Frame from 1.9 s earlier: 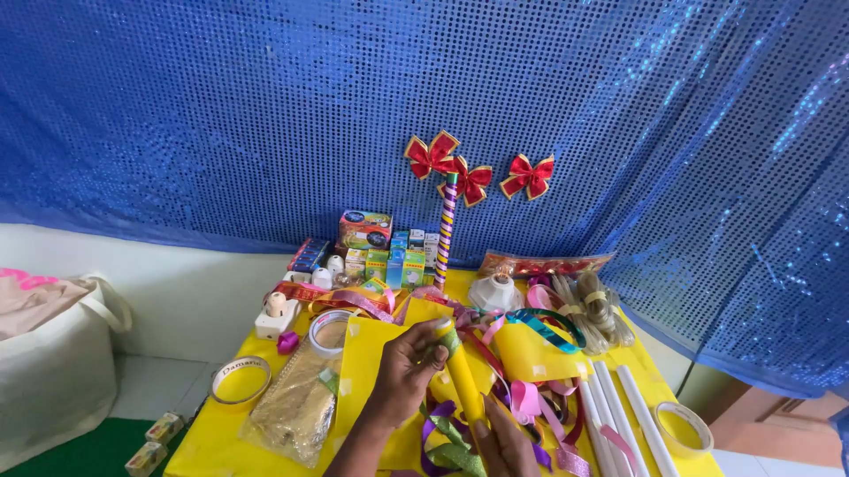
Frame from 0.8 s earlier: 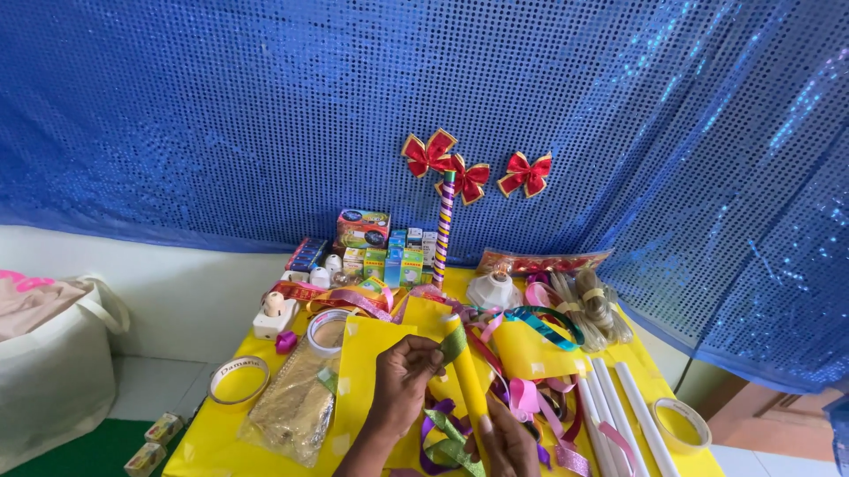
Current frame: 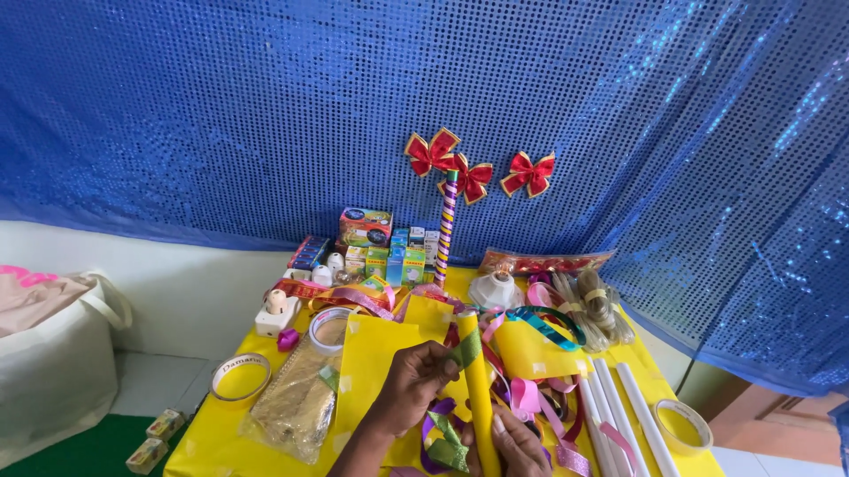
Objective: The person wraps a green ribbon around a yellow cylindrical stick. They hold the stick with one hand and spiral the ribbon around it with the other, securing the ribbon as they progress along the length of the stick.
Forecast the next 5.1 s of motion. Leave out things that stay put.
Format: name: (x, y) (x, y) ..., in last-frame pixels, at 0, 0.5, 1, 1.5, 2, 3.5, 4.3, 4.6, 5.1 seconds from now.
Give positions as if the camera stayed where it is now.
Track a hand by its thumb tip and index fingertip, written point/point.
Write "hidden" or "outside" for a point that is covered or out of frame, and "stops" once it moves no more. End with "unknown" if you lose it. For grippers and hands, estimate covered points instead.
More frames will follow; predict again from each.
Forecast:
green ribbon: (447, 437) (449, 439) (449, 436) (470, 371) (469, 370) (471, 373) (474, 379) (473, 369) (469, 368)
left hand: (459, 367)/(455, 376) (467, 365)/(477, 369) (465, 368)/(468, 375) (469, 374)/(480, 367) (468, 372)/(459, 377) (468, 380)/(467, 379) (473, 389)/(465, 390) (477, 384)/(468, 386) (473, 380)/(459, 384)
right hand: (494, 420)/(470, 410) (472, 418)/(456, 422) (485, 417)/(467, 410) (491, 425)/(458, 423) (459, 445)/(484, 416) (473, 422)/(458, 423) (475, 426)/(451, 430) (460, 430)/(459, 414) (471, 428)/(474, 388)

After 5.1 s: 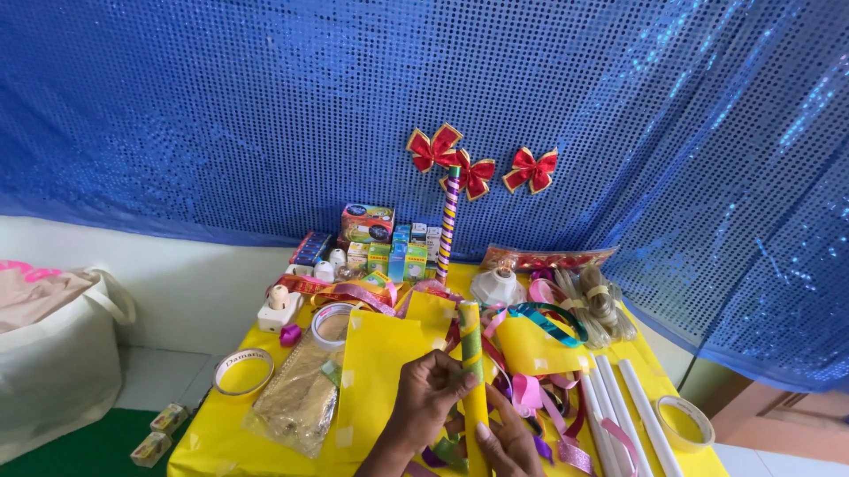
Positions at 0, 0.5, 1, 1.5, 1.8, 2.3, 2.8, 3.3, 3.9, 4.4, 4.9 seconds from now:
yellow cylindrical stick: (474, 386) (477, 386) (472, 385) (460, 378) (451, 368) (454, 320) (460, 298) (454, 350) (468, 396) (470, 430) (452, 435)
green ribbon: (472, 364) (476, 374) (468, 360) (448, 354) (432, 342) (448, 342) (445, 300) (448, 375) (453, 393) (463, 412) (472, 420)
left hand: (476, 376)/(462, 380) (472, 379)/(466, 377) (474, 380)/(456, 374) (462, 374)/(456, 367) (450, 362)/(442, 350) (439, 317)/(425, 355) (441, 289)/(442, 283) (442, 343)/(437, 359) (462, 393)/(446, 376) (464, 417)/(459, 410) (452, 420)/(445, 416)
right hand: (474, 424)/(477, 384) (486, 423)/(481, 388) (476, 421)/(475, 392) (508, 411)/(480, 390) (509, 413)/(485, 397) (481, 420)/(466, 394) (512, 331)/(496, 316) (495, 391)/(492, 373) (460, 433)/(456, 437) (490, 419)/(489, 405) (510, 428)/(494, 409)

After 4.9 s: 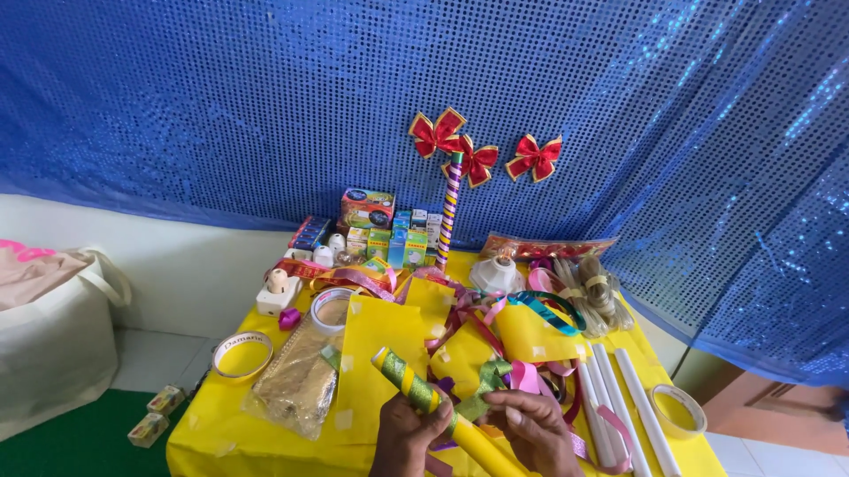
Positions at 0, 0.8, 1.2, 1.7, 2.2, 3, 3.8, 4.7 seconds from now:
yellow cylindrical stick: (450, 420) (439, 414) (434, 408) (432, 395) (441, 393) (440, 389) (461, 350) (447, 345)
green ribbon: (470, 405) (464, 406) (463, 403) (461, 402) (473, 379) (480, 385) (453, 331) (470, 345)
left hand: (450, 405)/(443, 401) (436, 391)/(434, 396) (419, 376)/(422, 378) (430, 372)/(429, 375) (449, 389)/(438, 371) (437, 390)/(436, 367) (462, 343)/(467, 314) (443, 337)/(447, 325)
right hand: (508, 413)/(492, 394) (506, 421)/(495, 400) (481, 433)/(470, 412) (463, 440)/(461, 416) (449, 438)/(468, 397) (449, 435)/(463, 405) (465, 395)/(461, 369) (487, 353)/(484, 348)

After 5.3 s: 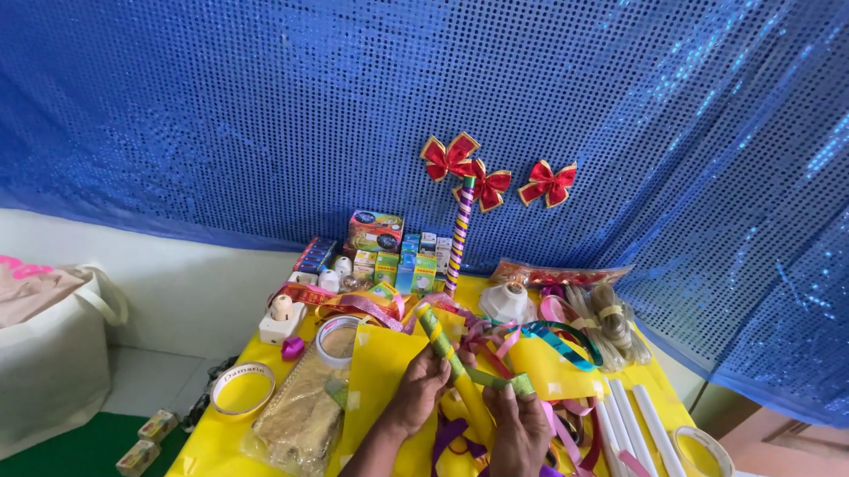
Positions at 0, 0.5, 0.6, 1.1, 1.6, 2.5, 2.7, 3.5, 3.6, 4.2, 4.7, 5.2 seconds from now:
green ribbon: (483, 379) (487, 370) (483, 358) (451, 353) (459, 355) (469, 368) (470, 373) (472, 374) stops
left hand: (451, 358)/(461, 352) (449, 357)/(454, 351) (445, 354)/(447, 340) (451, 361)/(451, 342) (464, 371)/(461, 346) (466, 370)/(465, 377) (467, 374)/(462, 380) (472, 382)/(465, 382) stops
right hand: (508, 387)/(503, 385) (502, 388)/(497, 391) (485, 398)/(495, 381) (477, 406)/(488, 394) (471, 411)/(480, 396) (485, 410)/(486, 393) (485, 410)/(478, 397) (474, 412)/(471, 403) (477, 412)/(468, 409) (483, 415)/(463, 416) (469, 416)/(476, 396) (478, 414)/(481, 387)

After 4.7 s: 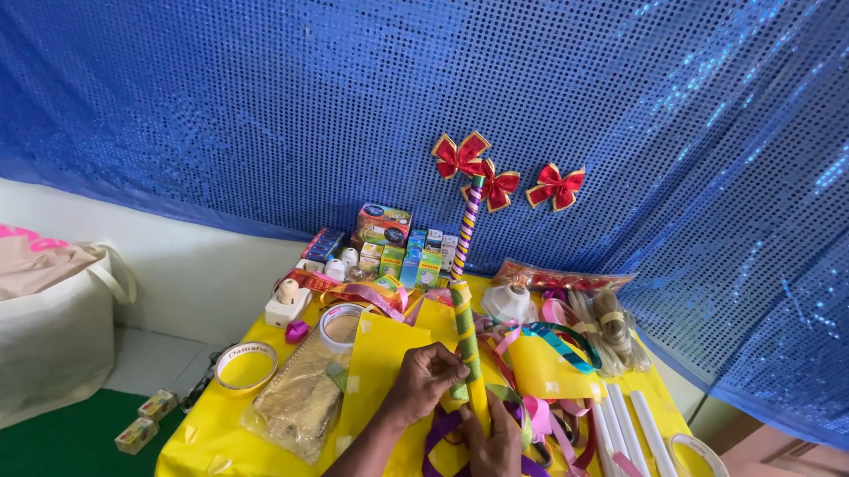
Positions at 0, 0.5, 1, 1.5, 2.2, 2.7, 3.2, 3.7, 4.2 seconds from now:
yellow cylindrical stick: (470, 359) (469, 357) (464, 357) (458, 353) (456, 351) (442, 346) (445, 357) stops
green ribbon: (470, 370) (467, 369) (465, 368) (459, 360) (459, 361) (442, 362) (441, 353) (458, 370) (477, 361)
left hand: (471, 373)/(464, 372) (469, 372)/(463, 370) (469, 370)/(461, 362) (464, 366)/(460, 355) (464, 367)/(463, 349) (434, 344)/(435, 343) (436, 350)/(438, 349) (434, 345)/(440, 341) (435, 344)/(448, 329)
right hand: (464, 407)/(472, 388) (472, 404)/(478, 379) (475, 409)/(481, 383) (468, 408)/(484, 381) (473, 409)/(479, 388) (476, 411)/(466, 407) (469, 408)/(462, 391) (514, 387)/(494, 366) (523, 369)/(509, 350)

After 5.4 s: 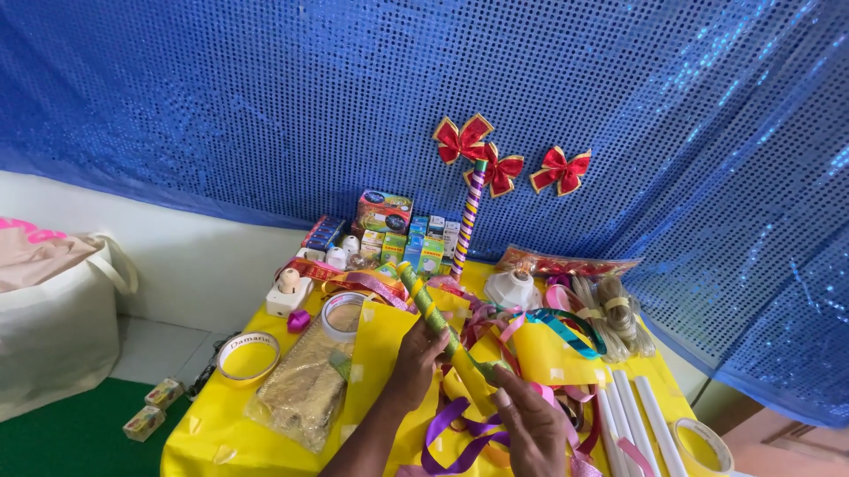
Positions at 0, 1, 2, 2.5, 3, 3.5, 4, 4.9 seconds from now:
yellow cylindrical stick: (448, 342) (440, 337) (454, 355) (458, 347) (458, 349) (458, 356) (462, 357) (432, 327)
green ribbon: (450, 344) (448, 334) (457, 360) (462, 357) (462, 358) (461, 369) (481, 379) (468, 357)
left hand: (447, 331)/(455, 315) (435, 327)/(440, 313) (454, 349)/(465, 335) (461, 362)/(475, 338) (458, 361)/(473, 339) (456, 367)/(473, 347) (465, 362)/(472, 350) (450, 339)/(447, 329)
right hand: (495, 393)/(491, 367) (491, 402)/(494, 380) (504, 399)/(472, 408) (458, 414)/(462, 409) (464, 413)/(453, 416) (493, 403)/(478, 403) (518, 397)/(518, 391) (511, 398)/(531, 374)

